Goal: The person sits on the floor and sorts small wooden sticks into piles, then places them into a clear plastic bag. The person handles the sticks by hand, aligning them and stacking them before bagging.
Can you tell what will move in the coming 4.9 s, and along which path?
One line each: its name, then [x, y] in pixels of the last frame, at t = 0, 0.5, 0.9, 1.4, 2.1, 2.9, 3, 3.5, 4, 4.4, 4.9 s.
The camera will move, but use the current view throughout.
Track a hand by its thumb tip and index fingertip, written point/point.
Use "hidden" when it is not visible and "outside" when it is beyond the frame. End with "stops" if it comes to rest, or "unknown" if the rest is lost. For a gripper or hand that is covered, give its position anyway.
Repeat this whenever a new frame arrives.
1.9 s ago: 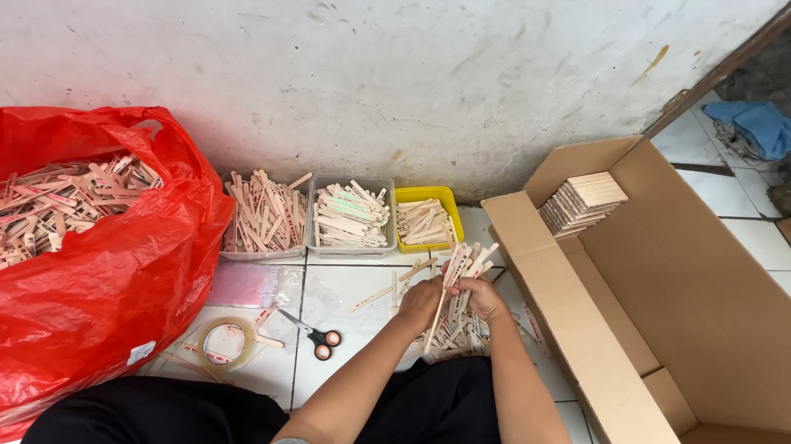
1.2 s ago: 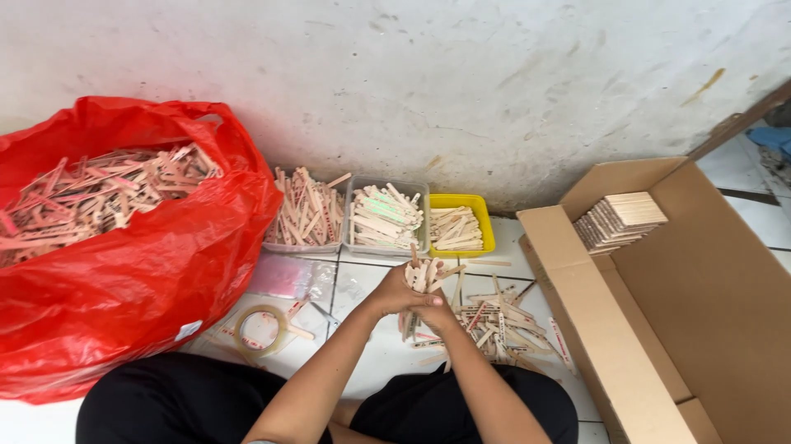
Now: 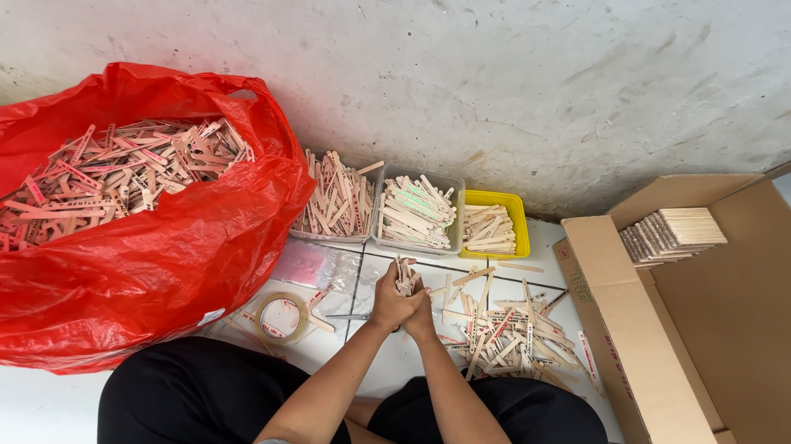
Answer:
bundle of printed wooden sticks: [404, 279] [411, 276] [413, 275] [406, 275] [420, 280] [419, 283] [417, 284] [406, 275] [379, 264] [391, 268] [387, 276]
left hand: [429, 289]/[413, 260] [427, 287]/[412, 249] [434, 286]/[419, 255] [430, 265]/[423, 255] [372, 217]/[377, 229] [416, 290]/[397, 264] [417, 286]/[397, 259] [425, 280]/[421, 269] [386, 246]/[391, 257] [415, 260]/[397, 261] [403, 286]/[395, 284]
right hand: [387, 309]/[407, 282] [388, 301]/[402, 281] [390, 297]/[399, 282] [394, 296]/[396, 285] [402, 282]/[409, 269] [402, 275]/[406, 274] [402, 274]/[408, 272] [391, 279]/[414, 262] [386, 293]/[417, 251] [430, 264]/[403, 259] [366, 295]/[373, 261]

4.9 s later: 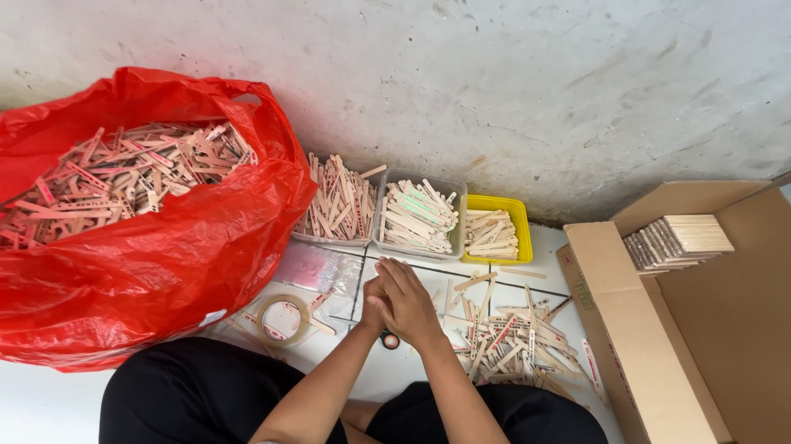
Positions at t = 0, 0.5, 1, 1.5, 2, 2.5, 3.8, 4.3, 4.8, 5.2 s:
bundle of printed wooden sticks: [389, 280] [385, 288] [384, 278] [392, 291] [368, 284] [385, 305] [364, 300] [363, 301] [397, 293] [373, 290]
few loose wooden sticks: hidden hidden hidden hidden hidden hidden hidden hidden [460, 298] [432, 305]
left hand: [406, 289]/[398, 287] [406, 293]/[398, 277] [410, 277]/[399, 272] [418, 296]/[407, 284] [376, 257]/[373, 269] [392, 276]/[391, 284] [370, 270]/[366, 277] [367, 271]/[362, 279] [429, 309]/[410, 286] [382, 268]/[376, 274]
right hand: [367, 297]/[375, 264] [371, 300]/[386, 267] [402, 321]/[410, 267] [388, 309]/[394, 284] [413, 287]/[401, 286] [404, 294]/[406, 275] [501, 328]/[503, 319] [511, 307]/[507, 301] [466, 303]/[459, 299] [421, 293]/[413, 288]

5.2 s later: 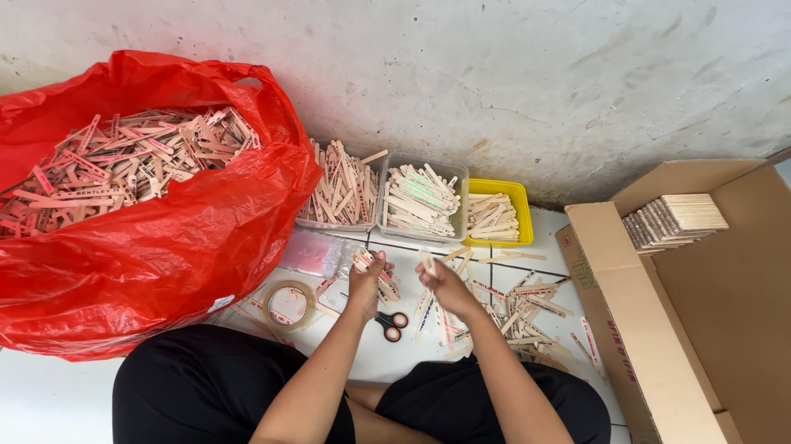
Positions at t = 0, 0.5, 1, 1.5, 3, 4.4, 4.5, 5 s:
bundle of printed wooden sticks: [376, 274] [402, 295] [391, 280] [382, 270] [391, 266] [412, 273] [416, 272] [426, 276]
few loose wooden sticks: [434, 286] [423, 269] hidden hidden hidden hidden hidden hidden
left hand: [384, 251]/[378, 258] [434, 299]/[422, 277] [404, 266]/[398, 265] [403, 256]/[391, 256] [414, 260]/[403, 260] [435, 263]/[418, 271] [435, 261]/[414, 264] [417, 289]/[413, 284]
right hand: [423, 275]/[415, 271] [423, 253]/[417, 253] [406, 282]/[398, 269] [402, 293]/[408, 249] [389, 295]/[405, 252] [398, 300]/[403, 271] [401, 294]/[405, 271] [423, 287]/[436, 282]

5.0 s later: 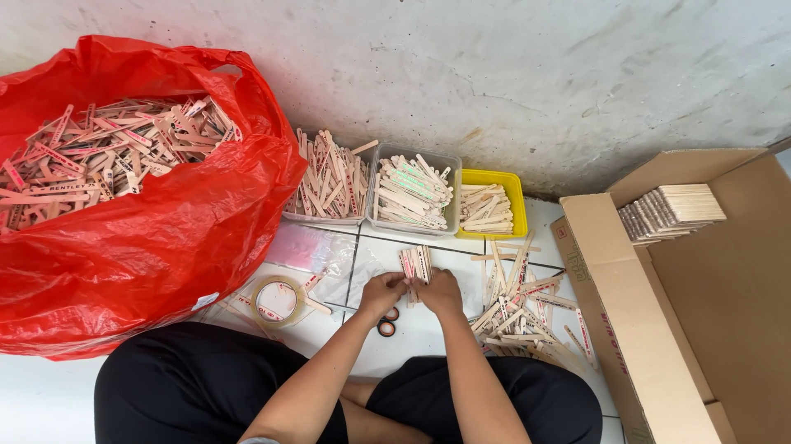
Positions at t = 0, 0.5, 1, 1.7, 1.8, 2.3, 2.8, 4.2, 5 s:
small stack of wooden sticks: hidden hidden [400, 260] [383, 261] [383, 264] [388, 266] stops
left hand: [407, 282]/[403, 277] [407, 288]/[406, 279] [403, 264]/[401, 259] [382, 261]/[386, 251] [382, 262]/[388, 255] [382, 263]/[389, 260] [388, 264]/[393, 256] [389, 260]/[385, 253] [385, 260]/[385, 253]
right hand: [413, 280]/[427, 275] [435, 273]/[437, 275] [404, 274]/[407, 261] [389, 281]/[387, 259] [393, 279]/[389, 262] [393, 276]/[397, 262] [394, 275]/[394, 265] [385, 279]/[395, 266] [399, 272]/[402, 266]

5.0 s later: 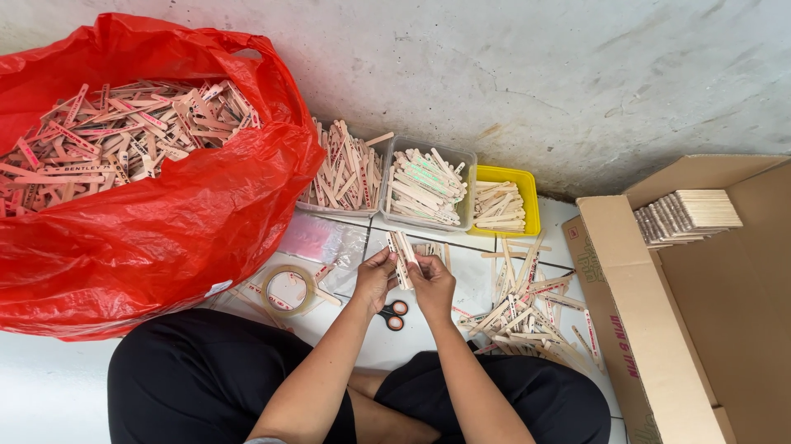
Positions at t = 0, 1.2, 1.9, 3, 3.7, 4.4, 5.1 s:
right hand: [410, 266]/[413, 259] [408, 262]/[412, 256] [403, 267]/[413, 260] [404, 267]/[413, 260] [403, 266]/[413, 261] [399, 268]/[405, 262] [393, 272]/[404, 261]

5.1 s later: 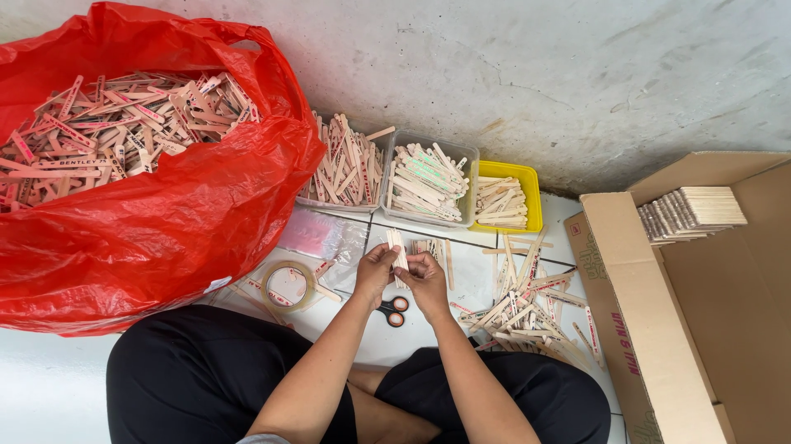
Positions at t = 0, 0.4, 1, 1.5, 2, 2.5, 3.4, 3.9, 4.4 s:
small stack of wooden sticks: [398, 257] [394, 259] [376, 264] [386, 280] [385, 280] [398, 267] [373, 249] [384, 261] [379, 257]
left hand: [398, 249]/[399, 246] [398, 244]/[400, 244] [376, 234]/[384, 238] [403, 252]/[403, 264] [401, 249]/[405, 263] [419, 227]/[426, 245] [375, 217]/[383, 230] [392, 235]/[393, 243] [388, 231]/[388, 239]
right hand: [394, 269]/[405, 258] [388, 271]/[401, 260] [381, 312]/[387, 253] [376, 315]/[409, 233] [367, 321]/[405, 237] [376, 305]/[428, 220] [428, 265]/[441, 261] [426, 267]/[433, 260] [433, 265]/[438, 262]

